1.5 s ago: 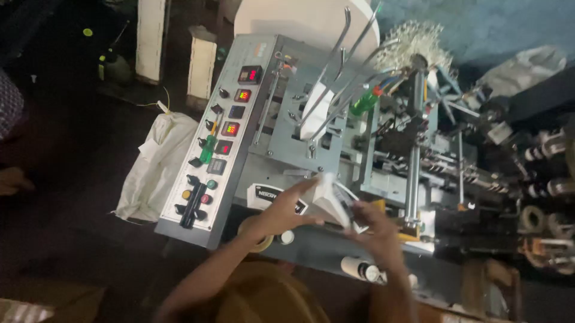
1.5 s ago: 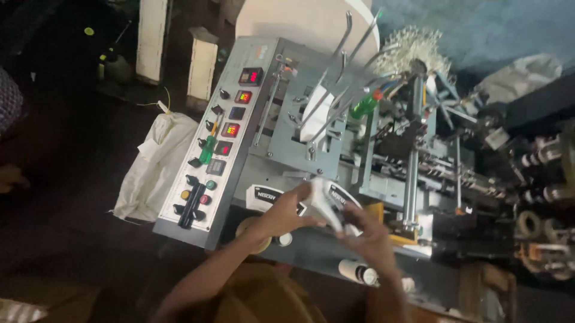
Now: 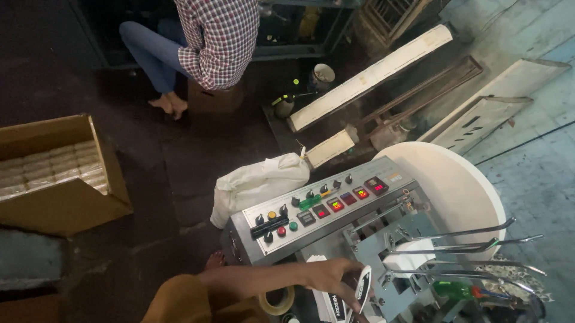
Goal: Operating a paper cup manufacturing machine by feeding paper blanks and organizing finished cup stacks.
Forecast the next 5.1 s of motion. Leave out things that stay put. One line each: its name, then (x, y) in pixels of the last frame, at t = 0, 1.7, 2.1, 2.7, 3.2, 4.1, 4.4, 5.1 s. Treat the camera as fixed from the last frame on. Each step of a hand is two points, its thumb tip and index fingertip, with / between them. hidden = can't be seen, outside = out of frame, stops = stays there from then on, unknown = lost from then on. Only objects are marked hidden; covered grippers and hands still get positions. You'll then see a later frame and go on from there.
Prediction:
stack of Nescafe paper cup blanks: (329, 303) (329, 303) (329, 303) (329, 303) (329, 303) (340, 294) (335, 270) (339, 286)
bundle of Nescafe paper cup blanks: (363, 287) (375, 313) (369, 292) (386, 317) outside stops
left hand: (354, 309)/(369, 294) outside/(382, 316) (347, 305)/(367, 268) (321, 300)/(346, 279) outside/(374, 313) (320, 292)/(349, 270) outside/(379, 307) (327, 288)/(357, 257)

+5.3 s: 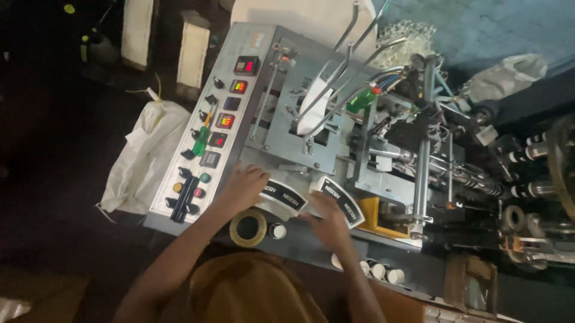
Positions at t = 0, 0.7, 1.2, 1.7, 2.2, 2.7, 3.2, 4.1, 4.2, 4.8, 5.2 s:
stack of Nescafe paper cup blanks: (281, 198) (263, 192) (291, 185) (282, 203) (283, 190) (291, 191) (285, 197) (257, 219) (256, 216) (296, 171) (275, 200)
left hand: (261, 202)/(268, 175) (324, 221)/(325, 186) (298, 196)/(298, 151) (266, 209)/(277, 188) (266, 201)/(272, 166) (281, 206)/(296, 157) (307, 195)/(314, 142) (266, 224)/(260, 210) (271, 224)/(268, 210) (289, 201)/(291, 187) (261, 225)/(254, 205)
right hand: (304, 213)/(312, 195) (314, 234)/(316, 217) (303, 205)/(310, 194) (283, 216)/(288, 190) (290, 205)/(298, 175) (274, 206)/(291, 180) (266, 209)/(286, 188) (237, 207)/(236, 180) (241, 198)/(240, 174) (280, 200)/(256, 199) (291, 228)/(316, 194)

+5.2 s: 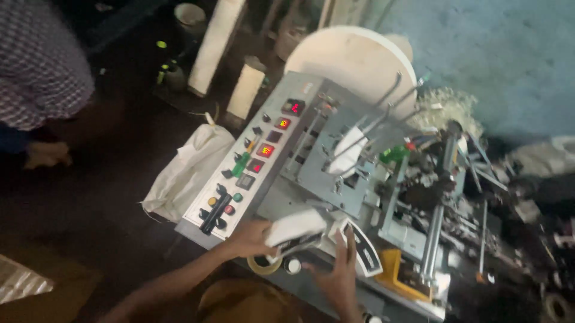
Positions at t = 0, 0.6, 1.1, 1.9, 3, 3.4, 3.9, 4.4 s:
stack of Nescafe paper cup blanks: (296, 231) (312, 225) (301, 240) hidden (408, 144) (421, 77) (409, 101) (362, 135)
left hand: (279, 252)/(275, 233) (340, 267)/(349, 251) (316, 251)/(317, 218) unknown
right hand: (308, 260)/(336, 231) (296, 248)/(293, 249) (291, 261)/(287, 255) (272, 275)/(283, 246) (399, 178)/(444, 174) (407, 104)/(435, 89) (391, 133)/(430, 116) (374, 170)/(378, 164)

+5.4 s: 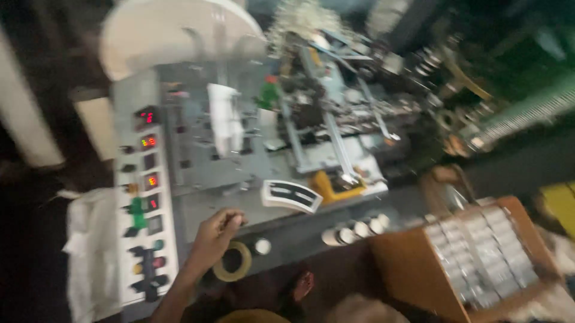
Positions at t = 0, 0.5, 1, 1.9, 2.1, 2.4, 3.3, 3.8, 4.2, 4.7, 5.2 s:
stack of nested paper cups: (526, 119) (526, 119) (526, 119) outside outside (543, 123) (455, 230) (404, 221) (396, 226) (411, 230) (446, 242)
short stack of paper cups: hidden hidden hidden hidden hidden hidden hidden (459, 290) (469, 283) (468, 280) (439, 275)
left hand: (241, 218)/(246, 215) (443, 278)/(438, 270) (546, 297)/(536, 288) (543, 270)/(528, 257) (563, 268)/(547, 254) outside (483, 277)/(466, 258) (441, 288)/(411, 276) (446, 280)/(417, 262) (445, 276)/(416, 255) (437, 269)/(416, 251)

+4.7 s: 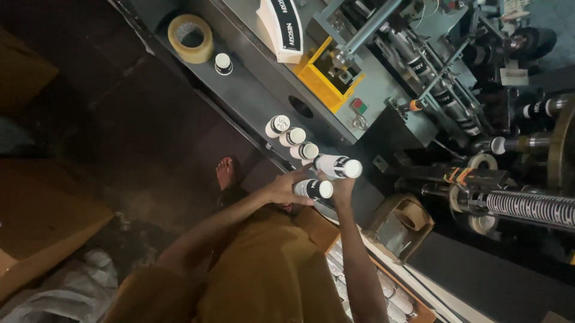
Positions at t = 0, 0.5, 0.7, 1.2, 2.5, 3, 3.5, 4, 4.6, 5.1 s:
stack of nested paper cups: (337, 167) (347, 197) (349, 191) (339, 182) stops
short stack of paper cups: (313, 188) (301, 187) (297, 187) (313, 198) (354, 201) (352, 196) stops
stack of nested paper cups: (530, 207) (530, 207) (530, 207) (530, 207) (530, 207) outside (468, 219) (333, 206) (356, 222) (384, 237)
left hand: (309, 205)/(313, 175) (313, 204)/(318, 179) (294, 200)/(295, 178) (307, 211)/(308, 188) (299, 224)/(310, 208) (304, 216)/(310, 201) (361, 211)/(373, 190) (324, 105)/(343, 114) (317, 134)/(332, 139) (313, 224)/(322, 197)
right hand: (320, 172)/(328, 163) (318, 202)/(331, 191) (327, 194)/(337, 186) (330, 198)/(353, 187) (340, 204)/(360, 194) (497, 221)/(536, 221) unknown

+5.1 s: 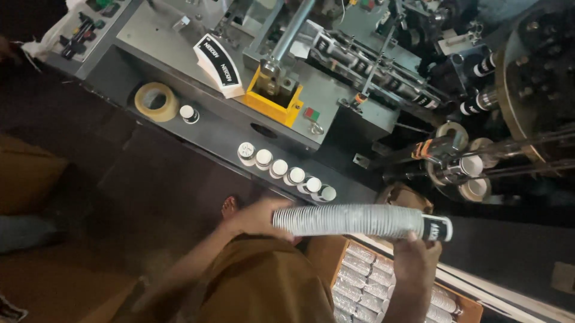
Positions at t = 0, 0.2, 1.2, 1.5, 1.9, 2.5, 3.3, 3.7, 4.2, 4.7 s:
stack of nested paper cups: (361, 222) (361, 229) (353, 229) (344, 235) (358, 249) (341, 194) (351, 194) (349, 224) (347, 202) (354, 201)
short stack of paper cups: hidden hidden hidden hidden hidden (311, 220) (318, 216) (316, 217) (314, 218) (336, 225)
left hand: (288, 228)/(294, 202) (306, 247)/(316, 214) (320, 238)/(324, 209) (319, 221)/(322, 192) (324, 235)/(331, 203) (308, 234)/(308, 216) (314, 229)/(316, 208) (320, 228)/(327, 206) (312, 231)/(314, 212) (332, 239)/(338, 220)
right hand: (405, 232)/(417, 222) (349, 241)/(366, 227) (348, 239)/(366, 226) (339, 252)/(359, 220) (330, 245)/(349, 221) (329, 199)/(342, 184) (329, 196)/(337, 188) (323, 226)/(333, 214) (335, 204)/(353, 194) (347, 206)/(358, 195)

